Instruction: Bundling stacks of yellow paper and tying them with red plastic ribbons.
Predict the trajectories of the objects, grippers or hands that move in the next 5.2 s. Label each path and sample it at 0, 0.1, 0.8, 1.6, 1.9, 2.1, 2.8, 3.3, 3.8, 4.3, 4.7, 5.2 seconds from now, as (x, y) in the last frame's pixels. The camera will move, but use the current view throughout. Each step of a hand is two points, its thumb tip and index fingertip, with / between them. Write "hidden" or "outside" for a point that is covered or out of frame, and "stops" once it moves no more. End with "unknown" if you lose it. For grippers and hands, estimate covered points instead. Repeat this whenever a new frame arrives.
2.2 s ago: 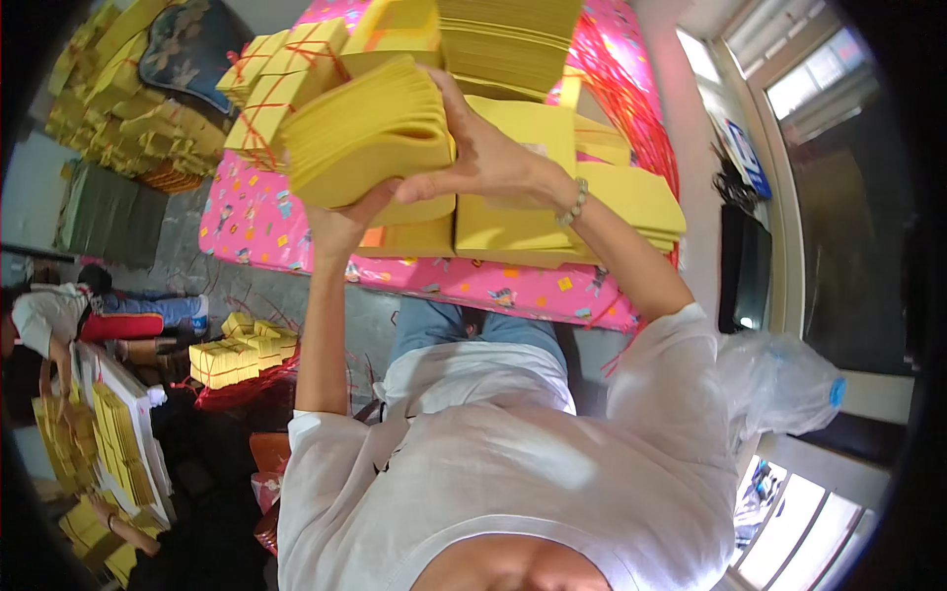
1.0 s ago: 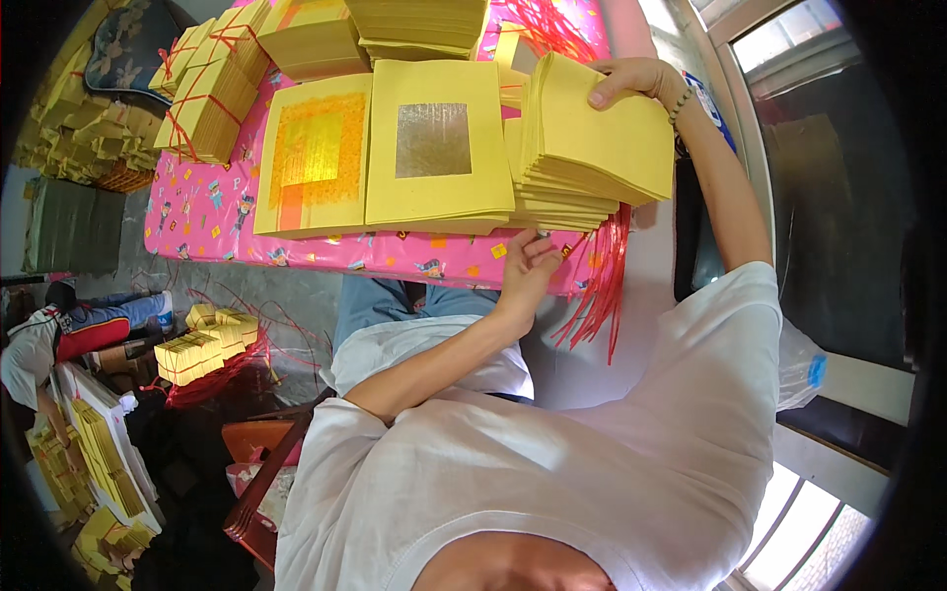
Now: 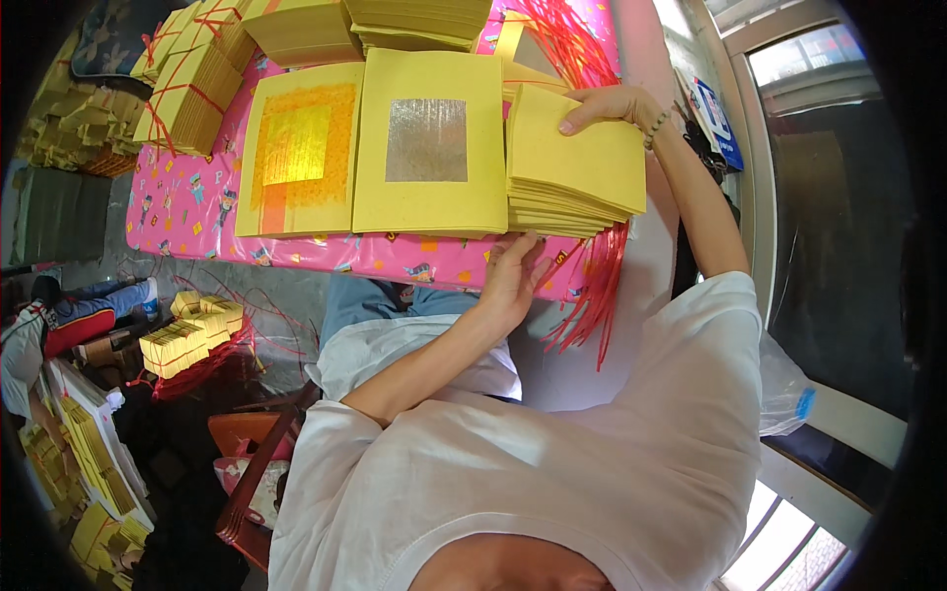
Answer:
thick stack of folded yellow paper: (570, 192) (572, 192) (622, 141) (437, 114) (455, 107) (445, 108) (450, 105) (456, 120) (452, 119) (446, 114) (451, 117) (446, 122)
left hand: (532, 233)/(527, 228) (534, 229)/(529, 224) (607, 195)/(572, 151) (371, 62)/(406, 71) (367, 44)/(376, 62) (358, 32)/(378, 28) (360, 64)/(383, 52) (346, 84)/(394, 68) (341, 87)/(385, 70) (343, 88)/(388, 81) (346, 72)/(378, 91) (353, 43)/(387, 81)
right hand: (561, 130)/(544, 120) (564, 129)/(545, 120) (671, 77)/(627, 57) (489, 13)/(477, 35) (484, 2)/(470, 19) outside/(465, 14) (565, 51)/(498, 43) (545, 90)/(507, 78) (548, 95)/(516, 74) (537, 96)/(521, 74) (552, 93)/(523, 71) (577, 61)/(506, 50)

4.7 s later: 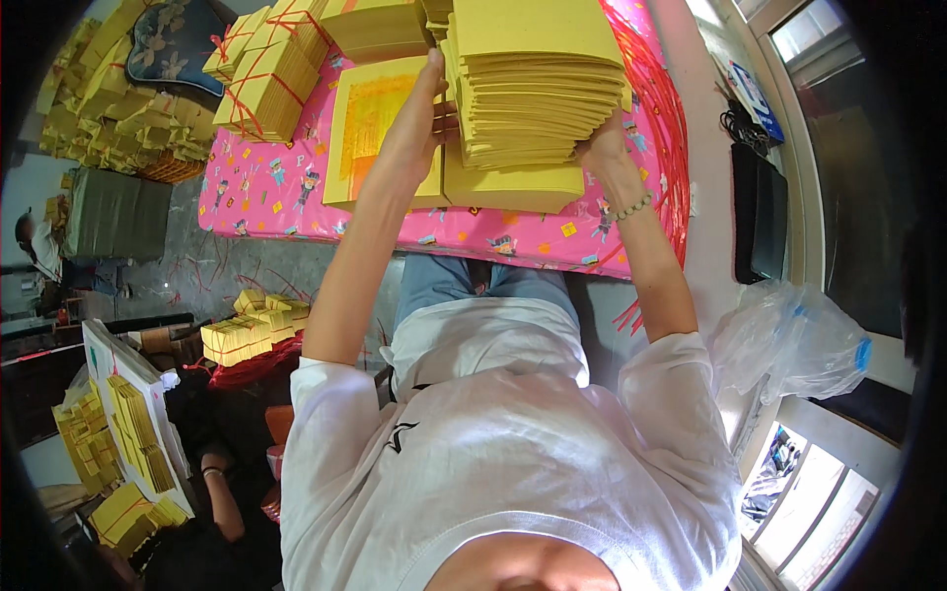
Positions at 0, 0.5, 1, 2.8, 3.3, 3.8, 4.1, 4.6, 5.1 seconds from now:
left hand: (432, 56)/(456, 79) (440, 29)/(464, 70) (458, 31)/(469, 69) (449, 48)/(450, 61) (429, 65)/(452, 62) (424, 45)/(450, 42) (444, 84)/(461, 88) (441, 43)/(461, 40) (443, 46)/(464, 58)
right hand: (608, 75)/(580, 60) (625, 42)/(565, 40) (628, 42)/(570, 39) (615, 52)/(562, 47) (599, 72)/(560, 66) unknown

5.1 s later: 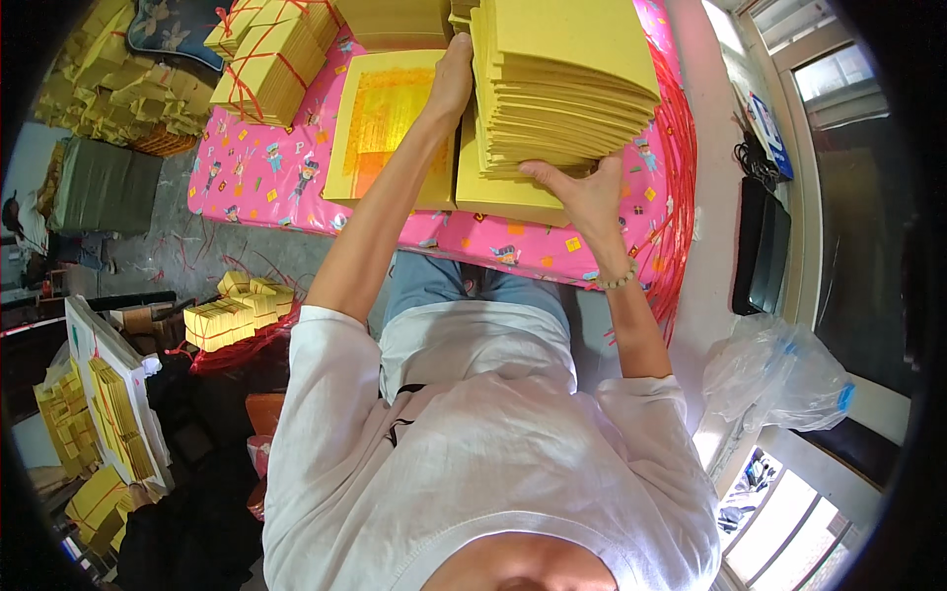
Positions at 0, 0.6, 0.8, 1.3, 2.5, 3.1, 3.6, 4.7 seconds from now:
thick stack of folded yellow paper: (562, 81) (555, 81) (555, 79) (554, 79) (552, 77) (543, 71) (548, 76) (557, 73)
left hand: (463, 42)/(483, 56) (455, 40)/(475, 44) (458, 38)/(481, 47) (454, 41)/(479, 48) (451, 24)/(482, 24) (448, 11)/(484, 16) (441, 18)/(469, 21) (437, 47)/(455, 33)
right hand: (526, 164)/(561, 123) (516, 175)/(557, 122) (522, 164)/(564, 122) (520, 163)/(562, 120) (523, 165)/(568, 113) (550, 140)/(578, 97) (554, 138)/(579, 97) (651, 64)/(587, 47)

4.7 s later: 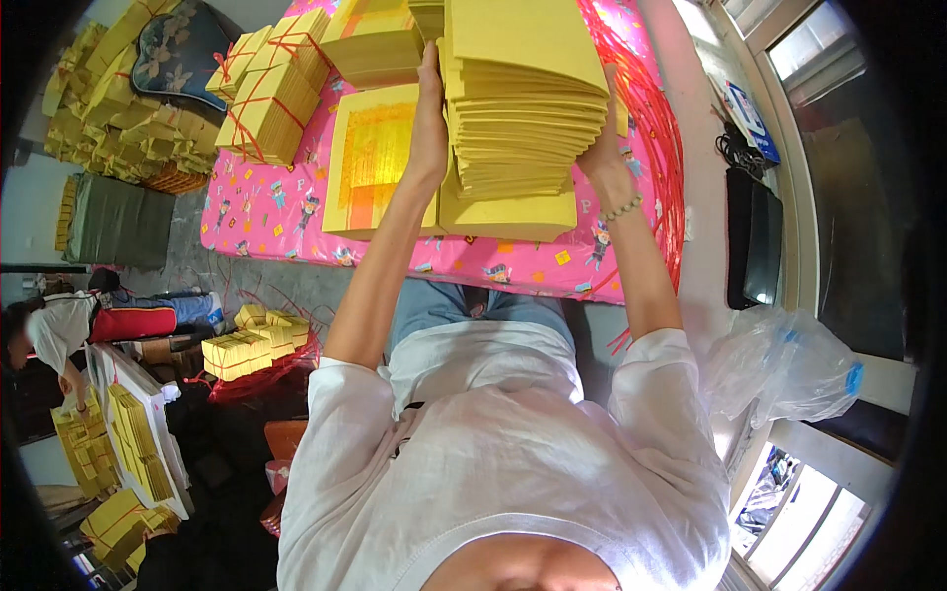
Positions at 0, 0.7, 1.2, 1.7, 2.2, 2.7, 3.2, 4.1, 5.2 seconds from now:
thick stack of folded yellow paper: (524, 92) (514, 90) (513, 86) (514, 74) (519, 87) (514, 95) (520, 96) (502, 84) (514, 84)
left hand: (409, 82)/(429, 66) (408, 91)/(423, 84) (423, 47)/(436, 30) (408, 41)/(432, 29) (422, 43)/(456, 44) (426, 49)/(452, 45) (409, 107)/(436, 92) (406, 111)/(440, 104) (389, 138)/(378, 115)
right hand: (610, 68)/(551, 62) (589, 58)/(554, 52) (597, 57)/(559, 31) unknown

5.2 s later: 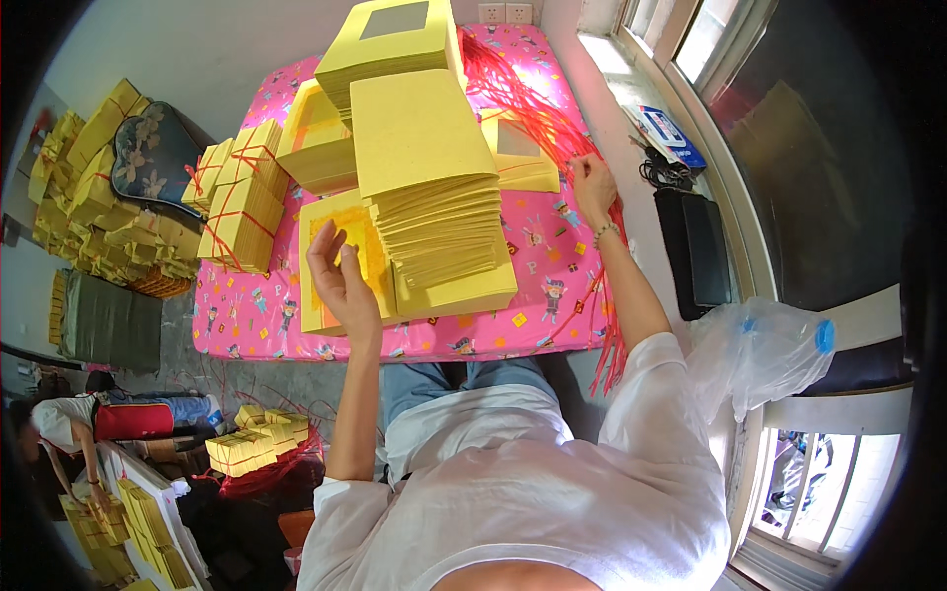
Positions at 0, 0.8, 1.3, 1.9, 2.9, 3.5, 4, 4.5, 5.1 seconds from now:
thick stack of folded yellow paper: (429, 174) (429, 174) (429, 174) (429, 174) (443, 185) (443, 185) (444, 185) (457, 181) (453, 160)
red plastic ribbon: (580, 157) (457, 35) (411, 75) (414, 142) (425, 141) (429, 144) (430, 143) (442, 132) (451, 153)
left hand: (345, 245)/(333, 225) (282, 52)/(329, 25) (341, 68)/(386, 60) (305, 158)/(320, 148) (353, 196)/(363, 196) (378, 216)/(390, 228) (388, 208)/(397, 227) (394, 209)/(408, 219) (375, 172)/(391, 174)
right hand: (574, 160)/(581, 162) (615, 107)/(612, 102) (453, 90)/(434, 109) (511, 109)/(507, 128) (503, 147)/(487, 154) (493, 171)/(486, 181) (489, 176)/(486, 176) (497, 173)/(485, 173) (477, 155)/(455, 154)

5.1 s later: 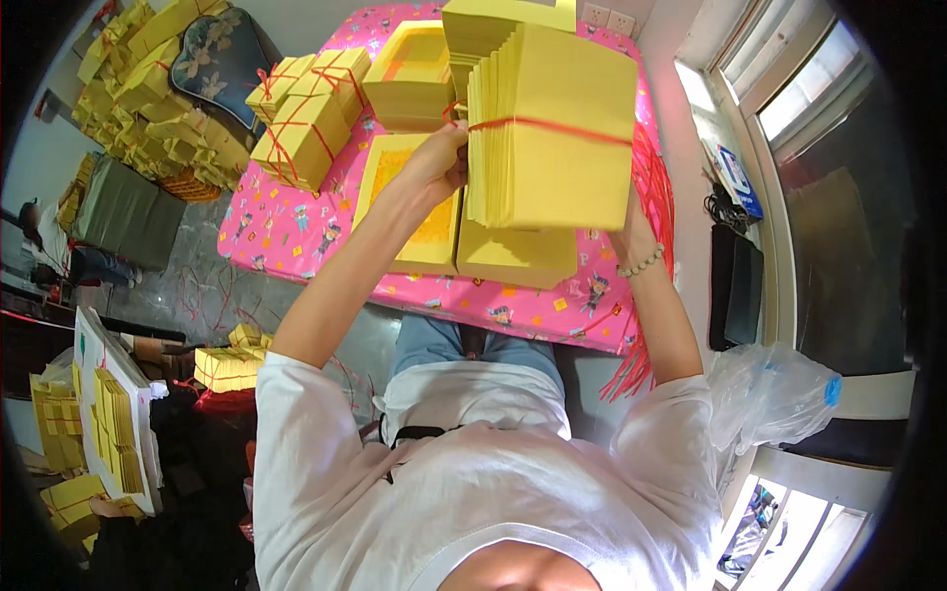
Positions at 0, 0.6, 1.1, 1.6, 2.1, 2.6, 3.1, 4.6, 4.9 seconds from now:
thick stack of folded yellow paper: (550, 133) (521, 139) (540, 169) (541, 178) stops
red plastic ribbon: (547, 127) (481, 130) (499, 155) (510, 147) (518, 131) (513, 135) (525, 140) (536, 138) (528, 139)
left hand: (468, 122)/(483, 128) (474, 103)/(496, 88) (512, 127)/(510, 141) (526, 111)/(527, 110) (531, 102)/(535, 108) (528, 96)/(533, 104) (521, 131)/(521, 127) (453, 95)/(475, 98) (451, 119)/(457, 126)
right hand: (572, 136)/(550, 129) (568, 91)/(549, 80) (571, 79)/(561, 87) (518, 95)/(516, 90) (582, 73)/(576, 81) (542, 79)/(546, 101) (549, 96)/(558, 109) (593, 245)/(586, 244) (586, 232)/(582, 234)

